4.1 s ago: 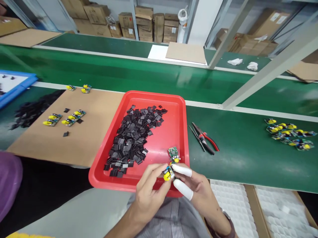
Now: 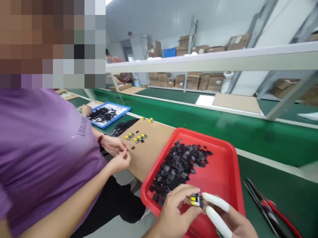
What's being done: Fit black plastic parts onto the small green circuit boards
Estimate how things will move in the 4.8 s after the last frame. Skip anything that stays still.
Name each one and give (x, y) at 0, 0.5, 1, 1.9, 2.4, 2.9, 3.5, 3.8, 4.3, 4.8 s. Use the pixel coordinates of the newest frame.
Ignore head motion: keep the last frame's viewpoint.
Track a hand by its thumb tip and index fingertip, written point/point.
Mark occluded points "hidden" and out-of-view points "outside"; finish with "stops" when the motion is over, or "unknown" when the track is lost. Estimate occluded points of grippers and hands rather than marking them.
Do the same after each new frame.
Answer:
small green circuit board with yellow components: (196, 200) (212, 221) (216, 218) (230, 236) (225, 232) (226, 234) outside outside (226, 237) outside
small black plastic part: (200, 199) (220, 224) (230, 229) hidden hidden hidden hidden hidden hidden hidden
left hand: (198, 209)/(198, 192) (211, 229)/(222, 214) (213, 224)/(218, 210) outside/(239, 222) outside/(231, 219) outside/(235, 225) outside/(244, 231) outside/(244, 231) outside/(235, 226) outside/(238, 227)

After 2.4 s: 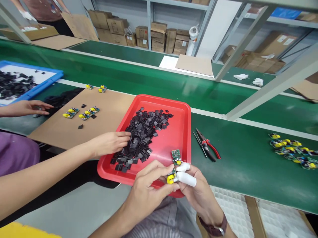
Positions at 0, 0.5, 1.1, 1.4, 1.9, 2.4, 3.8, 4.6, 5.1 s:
small green circuit board with yellow components: (172, 178) (174, 179) (176, 182) (176, 184) (174, 181) (174, 182) (175, 180) (173, 179) (167, 174)
left hand: (177, 186)/(177, 168) (172, 183)/(179, 171) (176, 186)/(185, 172) (176, 186)/(186, 172) (174, 184)/(180, 171) (175, 183)/(182, 171) (174, 181)/(181, 170) (173, 180)/(178, 170) (171, 180)/(172, 166)
right hand: (178, 176)/(180, 172) (178, 177)/(180, 173) (180, 180)/(180, 174) (181, 181)/(183, 177) (179, 182)/(180, 173) (179, 183)/(180, 174) (179, 179)/(180, 172) (178, 178)/(177, 172) (175, 178)/(172, 171)

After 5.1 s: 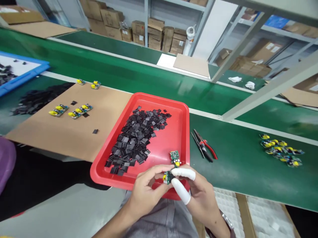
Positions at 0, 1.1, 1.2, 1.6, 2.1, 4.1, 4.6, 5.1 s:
left hand: (171, 183)/(172, 169) (168, 180)/(172, 172) (168, 179)/(172, 170) (167, 177)/(174, 167) (167, 177)/(171, 168) (80, 130)/(79, 127) (70, 90)/(64, 85) (104, 115)/(107, 109)
right hand: (176, 182)/(173, 175) (174, 176)/(169, 173) (175, 177)/(169, 171) (174, 183)/(174, 169) (172, 184)/(171, 170) unknown

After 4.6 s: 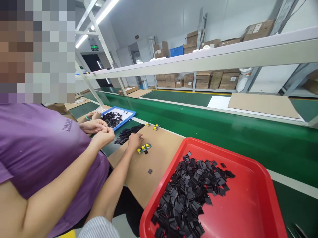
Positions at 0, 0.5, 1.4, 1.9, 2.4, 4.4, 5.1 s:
small black plastic part: hidden (171, 158) (158, 155) (156, 154) (156, 154) outside (167, 185)
left hand: (148, 131)/(146, 127) (168, 161)/(172, 157) (158, 157)/(159, 153) (156, 154)/(157, 151) (154, 156)/(153, 151) (122, 170)/(126, 163) (164, 185)/(165, 180)

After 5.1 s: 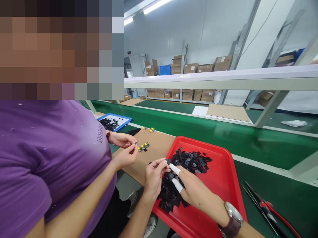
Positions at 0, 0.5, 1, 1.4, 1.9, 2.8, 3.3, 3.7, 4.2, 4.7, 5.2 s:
small black plastic part: (168, 162) (162, 164) (157, 164) (161, 156) (184, 158) (188, 158) (189, 162) (193, 165) (219, 176) (221, 182) (214, 179)
left hand: (167, 160)/(166, 160) (163, 164)/(161, 161) (149, 156)/(149, 154) (159, 150)/(159, 150) (183, 156)/(181, 155) (182, 161)/(185, 164) (188, 163)/(188, 170) (189, 163)/(189, 171) (200, 179)/(202, 179) (221, 183)/(220, 181) (215, 181)/(213, 178)
right hand: (177, 179)/(168, 167) (176, 177)/(167, 166) (166, 170)/(164, 170) (222, 199)/(213, 187) (196, 176)/(187, 160) (189, 157)/(188, 161) (188, 161)/(186, 162) (196, 166)/(190, 166) (222, 175)/(217, 173) (224, 184)/(219, 179) (217, 186)/(214, 179)

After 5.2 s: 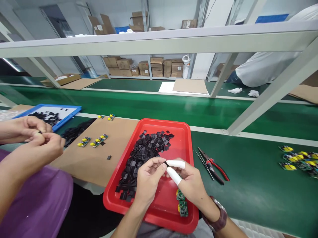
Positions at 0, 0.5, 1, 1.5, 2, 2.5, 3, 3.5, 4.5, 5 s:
small black plastic part: (166, 164) (163, 169) (156, 170) (160, 176) (161, 177) (164, 177) (166, 177) (166, 179) (168, 186) (172, 182)
left hand: (167, 165)/(166, 162) (162, 171)/(160, 166) (156, 173)/(155, 166) (159, 179)/(158, 178) (158, 176)/(157, 173) (161, 175)/(160, 172) (165, 178)/(165, 180) (164, 180)/(165, 182) (156, 187)/(159, 189) (112, 163)/(116, 162)
right hand: (168, 170)/(165, 164) (166, 175)/(164, 168) (161, 179)/(159, 172) (162, 177)/(160, 174) (162, 181)/(161, 169) (165, 181)/(164, 173) (167, 182)/(166, 179) (167, 184)/(166, 180) (170, 189)/(170, 182) (174, 185)/(175, 177)

